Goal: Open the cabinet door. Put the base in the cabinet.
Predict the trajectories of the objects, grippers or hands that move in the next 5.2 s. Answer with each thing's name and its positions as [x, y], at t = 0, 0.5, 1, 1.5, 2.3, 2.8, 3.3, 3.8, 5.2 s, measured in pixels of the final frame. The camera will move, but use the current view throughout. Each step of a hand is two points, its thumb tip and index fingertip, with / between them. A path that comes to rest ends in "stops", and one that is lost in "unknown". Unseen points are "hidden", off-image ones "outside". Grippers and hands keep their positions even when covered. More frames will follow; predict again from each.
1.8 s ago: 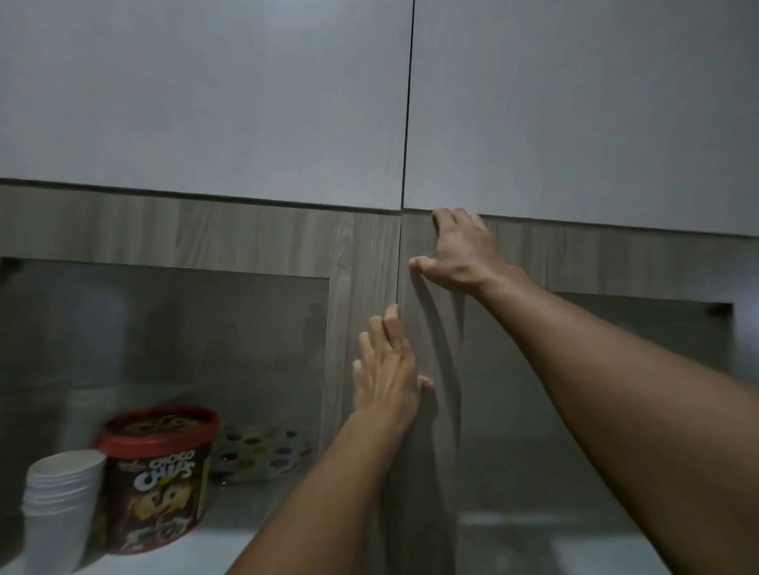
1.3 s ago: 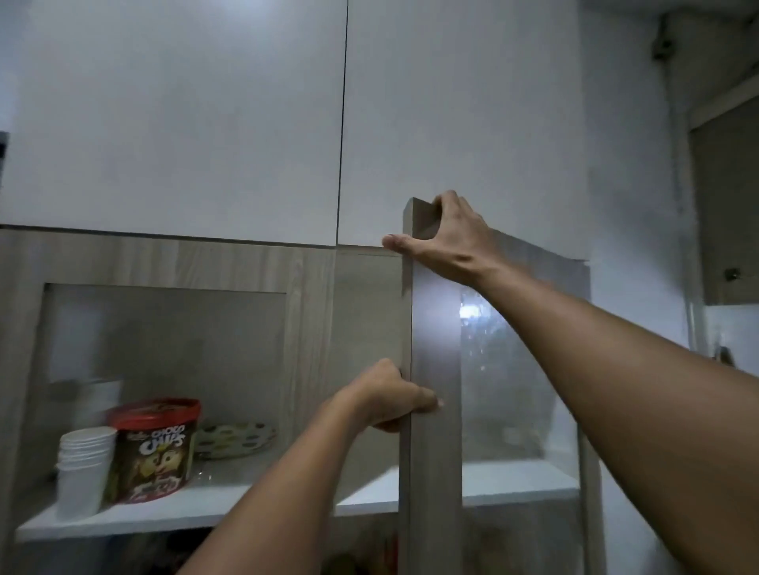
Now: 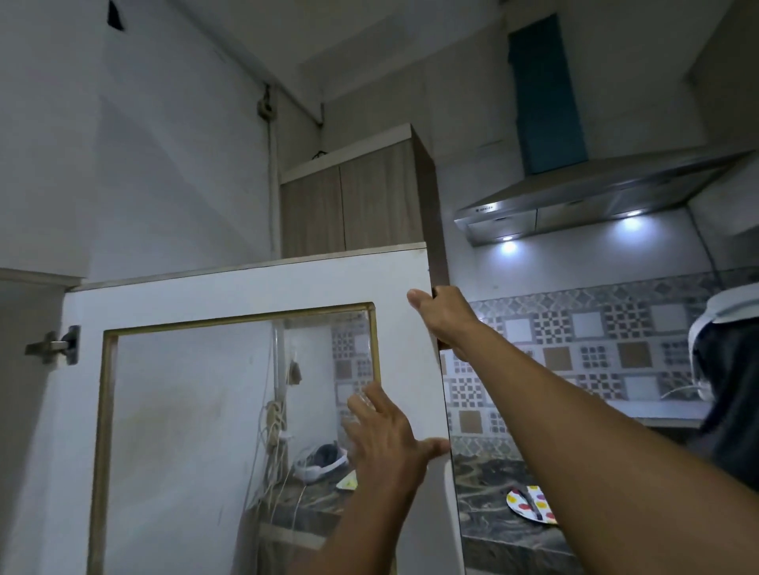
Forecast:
glass-paneled wooden cabinet door: [249, 427] [261, 473] [228, 493] stops
left hand: [449, 437]/[381, 389] [448, 441]/[377, 388] outside unknown
right hand: [406, 289]/[420, 298] [411, 294]/[416, 302] [207, 429]/[183, 352] unknown

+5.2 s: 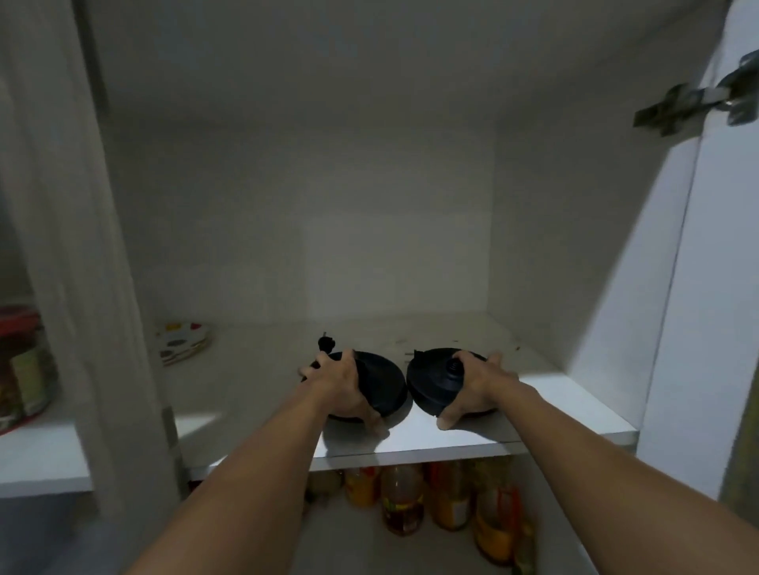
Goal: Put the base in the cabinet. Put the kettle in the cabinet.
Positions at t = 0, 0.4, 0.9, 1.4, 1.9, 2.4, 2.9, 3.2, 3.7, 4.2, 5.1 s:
round black kettle base: [362, 384] [363, 388] [355, 416] stops
round black kettle base: [451, 379] [451, 383] [459, 390] hidden hidden hidden hidden [465, 398] stops
steel kettle with black handle: hidden hidden hidden hidden hidden hidden hidden hidden hidden [249, 419] [356, 319]
steel kettle with black handle: hidden hidden hidden hidden hidden hidden hidden hidden hidden [534, 363] [455, 315]
left hand: [391, 429]/[351, 353] [380, 417]/[351, 361] [347, 440]/[301, 393] unknown
right hand: [437, 427]/[455, 357] [434, 420]/[454, 357] [425, 439]/[453, 372] unknown

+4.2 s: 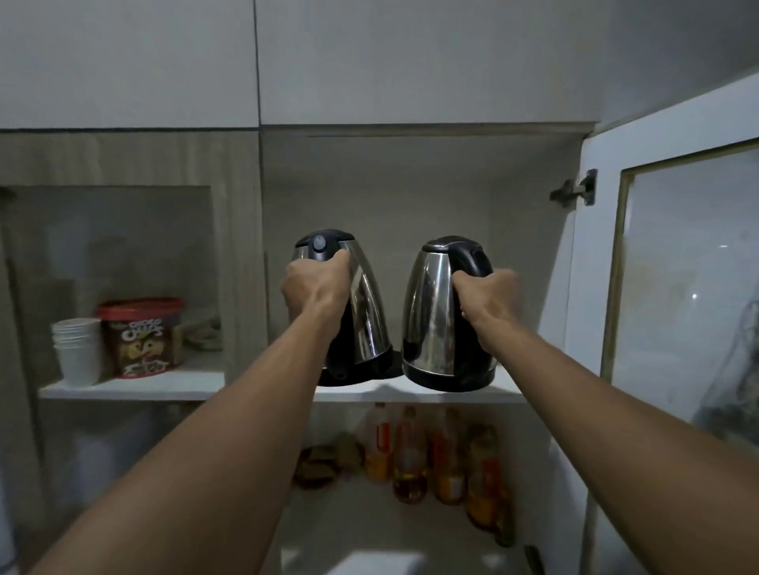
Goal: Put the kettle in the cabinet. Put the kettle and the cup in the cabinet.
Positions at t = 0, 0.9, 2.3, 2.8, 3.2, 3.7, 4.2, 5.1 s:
round black kettle base: [385, 366] [385, 366] [382, 336] [378, 333] stops
round black kettle base: [445, 367] [445, 367] [425, 337] stops
steel kettle with black handle: [339, 308] [377, 311] [378, 300] stops
steel kettle with black handle: [449, 314] [441, 314] [429, 302] [425, 298] stops
left hand: [340, 254]/[335, 268] [383, 286]/[383, 295] [387, 327]/[375, 324] [380, 334]/[364, 333] [343, 351]/[326, 344] outside unknown
right hand: [455, 278]/[454, 290] [445, 293]/[446, 297] [425, 329]/[441, 326] [421, 333]/[444, 331] [398, 347]/[415, 336] [91, 456]/[141, 395] unknown

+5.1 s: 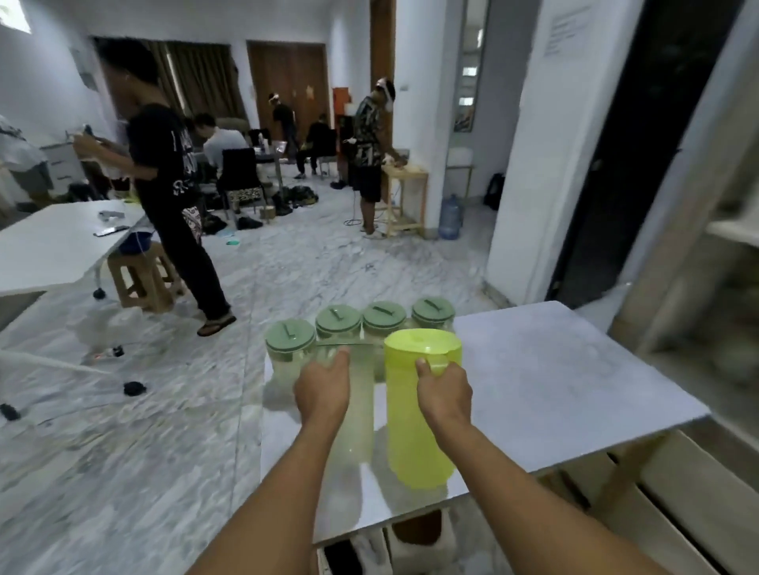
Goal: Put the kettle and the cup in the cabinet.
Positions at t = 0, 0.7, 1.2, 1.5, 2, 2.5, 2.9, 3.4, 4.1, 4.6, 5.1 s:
lime green plastic pitcher: [422, 405] hidden outside outside outside outside stops
translucent cup with green lid: [346, 397] outside outside outside outside outside outside stops
left hand: [339, 345]/[338, 371] outside outside outside outside outside outside outside [420, 357]/[399, 363] [304, 363]/[278, 364] [280, 353]/[274, 363]

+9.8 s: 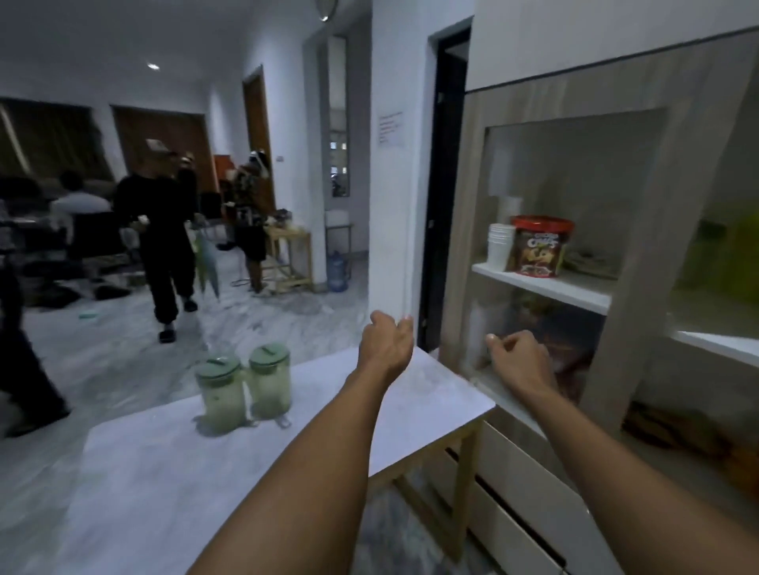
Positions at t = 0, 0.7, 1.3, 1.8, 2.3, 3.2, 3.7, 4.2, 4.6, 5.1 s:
translucent cup with green lid: [222, 392] [222, 392] [223, 378] [232, 338] [325, 302] [740, 268] [726, 265] [726, 256] [722, 253] [719, 250]
translucent cup with green lid: [269, 379] [269, 379] [270, 363] [285, 343] [423, 356] outside outside outside outside outside
left hand: [404, 313]/[390, 324] [208, 367]/[209, 386] [246, 356]/[258, 367] [232, 318]/[244, 332] [348, 277]/[358, 298] [750, 239]/outside [725, 259]/[744, 272] [714, 246]/[728, 250] [712, 241]/[728, 252] [714, 237]/[728, 251]
right hand: [490, 334]/[499, 348] [261, 360]/[280, 364] [271, 382]/[281, 380] [308, 318]/[297, 341] [468, 327]/[444, 337] outside outside outside outside outside

